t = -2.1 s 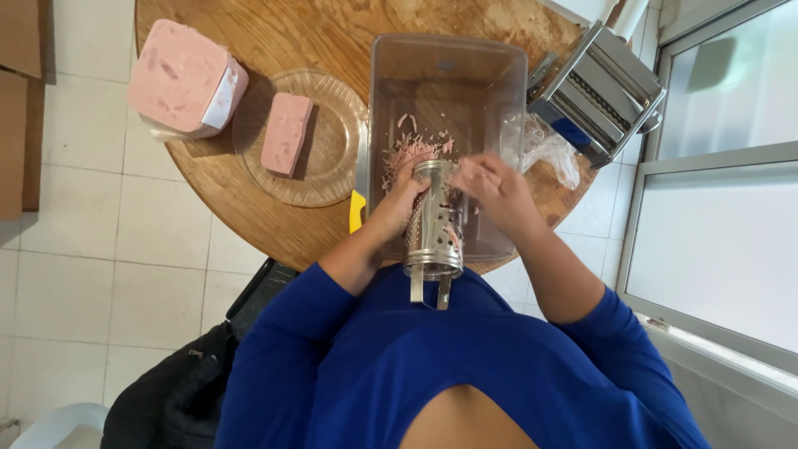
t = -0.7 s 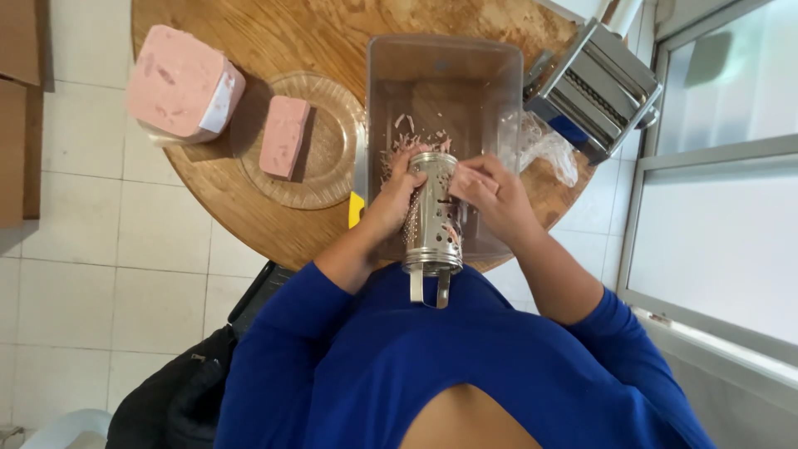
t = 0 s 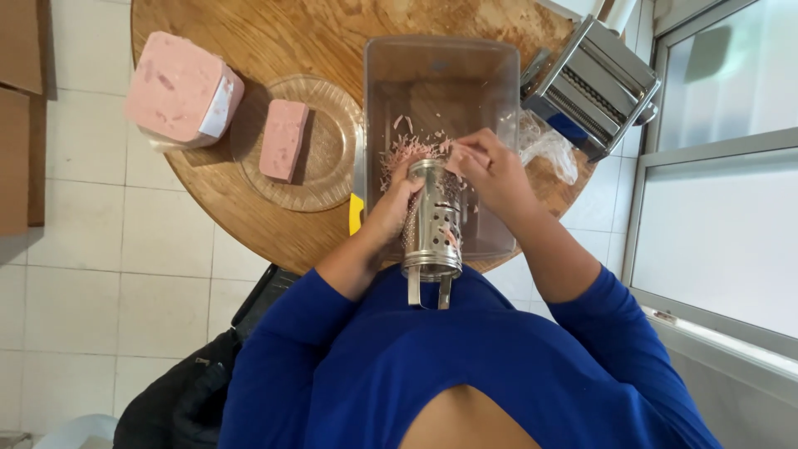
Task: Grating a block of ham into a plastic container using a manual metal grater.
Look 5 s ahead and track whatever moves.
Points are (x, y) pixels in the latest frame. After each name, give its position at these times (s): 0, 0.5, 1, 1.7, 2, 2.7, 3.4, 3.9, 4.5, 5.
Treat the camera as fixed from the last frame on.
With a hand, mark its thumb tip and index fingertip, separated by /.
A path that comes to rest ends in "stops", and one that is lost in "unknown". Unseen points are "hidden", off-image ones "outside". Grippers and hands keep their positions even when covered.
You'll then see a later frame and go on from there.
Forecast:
cylindrical metal grater: (433, 220) (430, 221) (430, 222) (427, 217) (430, 218) (430, 216) (432, 219) (420, 206) stops
small chunk of pink ham: (460, 160) (457, 155) (461, 159) (458, 191) (467, 160) (449, 181) (462, 156) (483, 170) (474, 178) (475, 186)
left hand: (429, 185)/(429, 152) (418, 186)/(420, 156) (419, 187)/(424, 160) (427, 180)/(430, 151) (423, 189)/(425, 152) (427, 179)/(424, 150) (416, 182)/(418, 153) (412, 167)/(418, 150) (420, 170)/(420, 155) (420, 168)/(418, 152)
right hand: (458, 161)/(456, 144) (461, 155)/(454, 148) (461, 160)/(458, 147) (459, 193)/(453, 177) (466, 160)/(465, 145) (445, 180)/(445, 164) (462, 155)/(461, 141) (480, 175)/(474, 164) (466, 180)/(471, 152) (453, 214)/(477, 160)

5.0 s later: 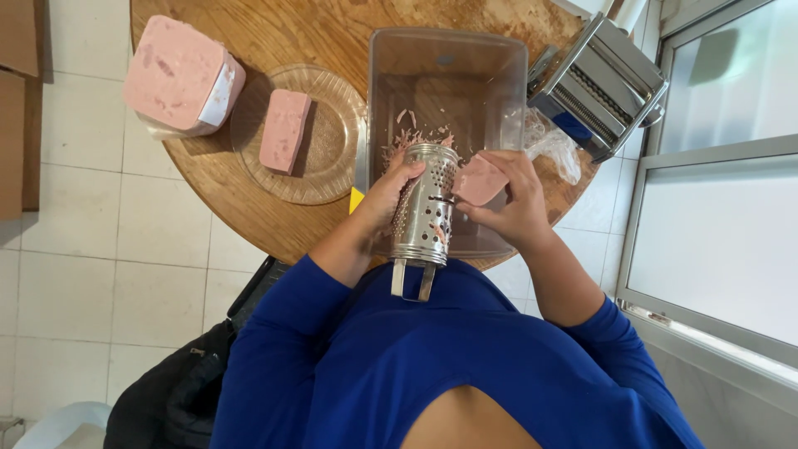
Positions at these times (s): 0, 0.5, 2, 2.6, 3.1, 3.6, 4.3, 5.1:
cylindrical metal grater: (425, 205) (426, 202) (430, 211) (429, 217) (430, 214) (431, 213) (432, 211) (437, 218)
small chunk of pink ham: (479, 181) (470, 192) (458, 177) (456, 159) (463, 163) (462, 180) (454, 185) (462, 164)
left hand: (423, 162)/(421, 145) (423, 158)/(417, 143) (433, 177)/(424, 158) (432, 181)/(427, 161) (431, 173)/(423, 155) (427, 173)/(422, 154) (435, 172)/(420, 152) (448, 180)/(429, 157)
right hand: (455, 209)/(481, 154) (457, 193)/(472, 175) (458, 166)/(458, 166) (457, 147)/(464, 155) (467, 146)/(475, 158) (467, 160)/(477, 183) (457, 170)/(468, 177) (464, 150)/(477, 157)

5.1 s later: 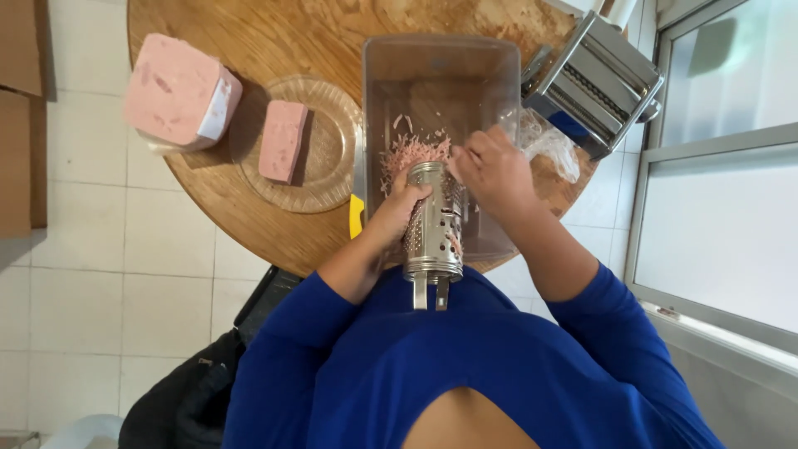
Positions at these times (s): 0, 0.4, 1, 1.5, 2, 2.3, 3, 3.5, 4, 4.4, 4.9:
cylindrical metal grater: (434, 221) (432, 214) (426, 214) (429, 214) (431, 216) (434, 219) (428, 217) (430, 218) (429, 210) (430, 214) (424, 208)
small chunk of pink ham: (458, 166) (464, 165) (458, 189) (454, 192) (455, 186) (454, 154) (459, 181) (498, 157) (471, 177) (450, 166) (479, 160)
left hand: (443, 183)/(424, 160) (436, 177)/(421, 148) (420, 181)/(408, 157) (427, 176)/(415, 150) (424, 178)/(413, 155) (442, 186)/(432, 158) (431, 188)/(414, 156) (432, 188)/(416, 152) (421, 175)/(411, 148) (430, 177)/(421, 146) (418, 174)/(412, 143)
right hand: (459, 152)/(472, 158) (463, 147)/(477, 156) (458, 173)/(476, 184) (454, 173)/(462, 184) (461, 165)/(466, 175) (460, 134)/(466, 147) (461, 160)/(468, 171) (519, 118)/(497, 137) (472, 160)/(465, 168) (451, 148)/(456, 155) (507, 125)/(480, 144)

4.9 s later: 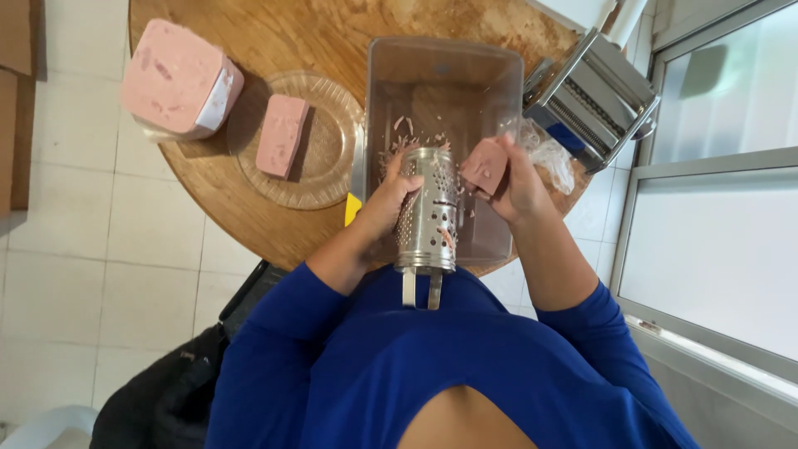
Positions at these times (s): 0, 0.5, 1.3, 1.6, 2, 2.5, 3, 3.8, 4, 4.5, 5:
cylindrical metal grater: (428, 210) (434, 211) (432, 217) (432, 221) (433, 221) (435, 222) (436, 221) (432, 215) (432, 216) (435, 226) (432, 219)
small chunk of pink ham: (484, 166) (468, 189) (477, 170) (461, 159) (451, 174) (460, 164) (463, 149) (471, 172) (470, 183) (466, 164) (469, 167)
left hand: (425, 175)/(420, 144) (438, 177)/(429, 147) (439, 191)/(424, 151) (437, 193)/(424, 157) (435, 193)/(425, 162) (446, 200)/(434, 162) (432, 192)/(428, 164) (433, 185)/(434, 158) (424, 185)/(430, 162) (434, 188)/(438, 166) (433, 184)/(428, 155)
right hand: (514, 132)/(485, 150) (456, 183)/(458, 170) (466, 161)/(468, 155) (455, 157)/(459, 152) (449, 170)/(454, 163) (456, 161)/(462, 155) (457, 144)/(465, 139) (464, 175)/(464, 159) (466, 182)/(471, 170) (469, 152)/(475, 156) (475, 149)/(479, 157)

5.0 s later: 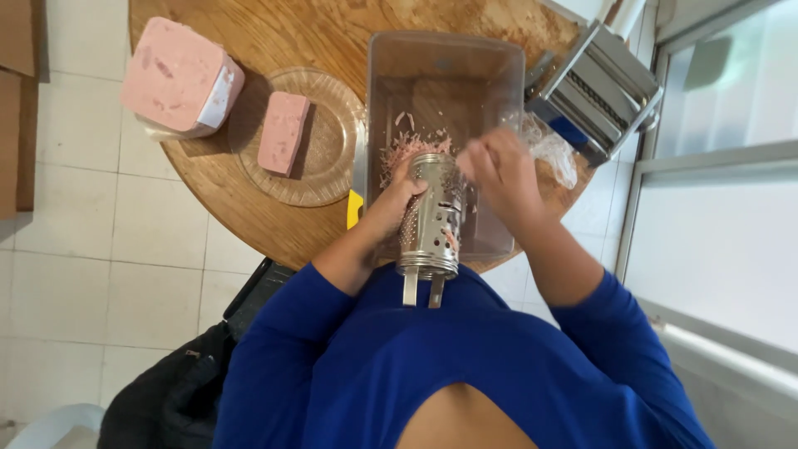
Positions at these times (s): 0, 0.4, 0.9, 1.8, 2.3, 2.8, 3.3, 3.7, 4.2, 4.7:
cylindrical metal grater: (431, 216) (437, 223) (432, 219) (432, 218) (431, 194) (422, 212) (424, 218) (425, 215) (430, 222) (438, 225)
small chunk of pink ham: (468, 163) (463, 156) (465, 163) (465, 154) (488, 163) (440, 176) (440, 185) (442, 192) (471, 161) (474, 145)
left hand: (431, 181)/(426, 151) (446, 198)/(437, 161) (427, 187)/(426, 160) (426, 172)/(436, 173) (423, 142)/(430, 148) (425, 171)/(421, 161) (426, 183)/(420, 163) (422, 179)/(415, 155) (431, 189)/(420, 158) (439, 192)/(433, 164)
right hand: (473, 145)/(477, 152) (469, 138)/(475, 149) (468, 144)/(479, 162) (466, 136)/(474, 151) (499, 134)/(491, 150) (438, 163)/(448, 168) (436, 170)/(447, 176) (441, 174)/(447, 181) (490, 141)/(491, 147) (483, 132)/(477, 130)

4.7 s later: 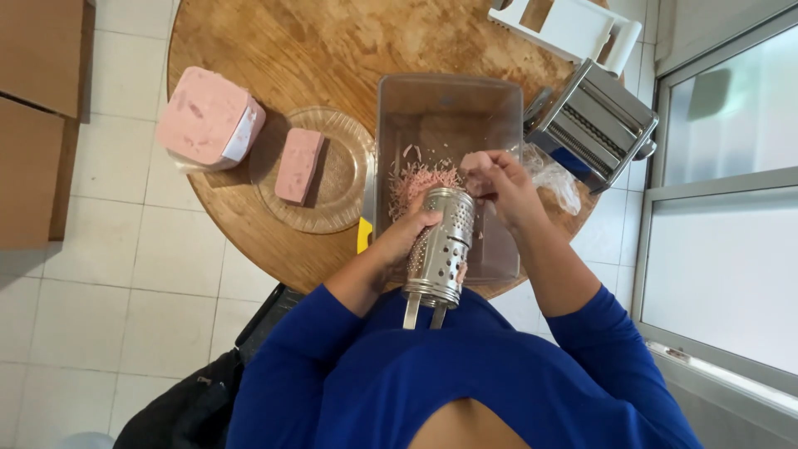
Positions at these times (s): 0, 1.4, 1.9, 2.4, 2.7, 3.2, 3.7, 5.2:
small chunk of pink ham: (476, 170) (473, 185) (468, 187) (454, 207) (457, 183) (461, 175) (461, 171) (461, 167)
left hand: (442, 215)/(437, 188) (437, 206)/(425, 177) (438, 205)/(428, 179) (436, 205)/(423, 182) (437, 211)/(428, 192) (436, 212)/(428, 189) stops
right hand: (485, 157)/(480, 156) (472, 174)/(478, 169) (471, 175)/(478, 173) (459, 200)/(463, 192) (458, 177)/(464, 179) (454, 170)/(461, 171) (460, 166)/(465, 166) (462, 155)/(460, 163)

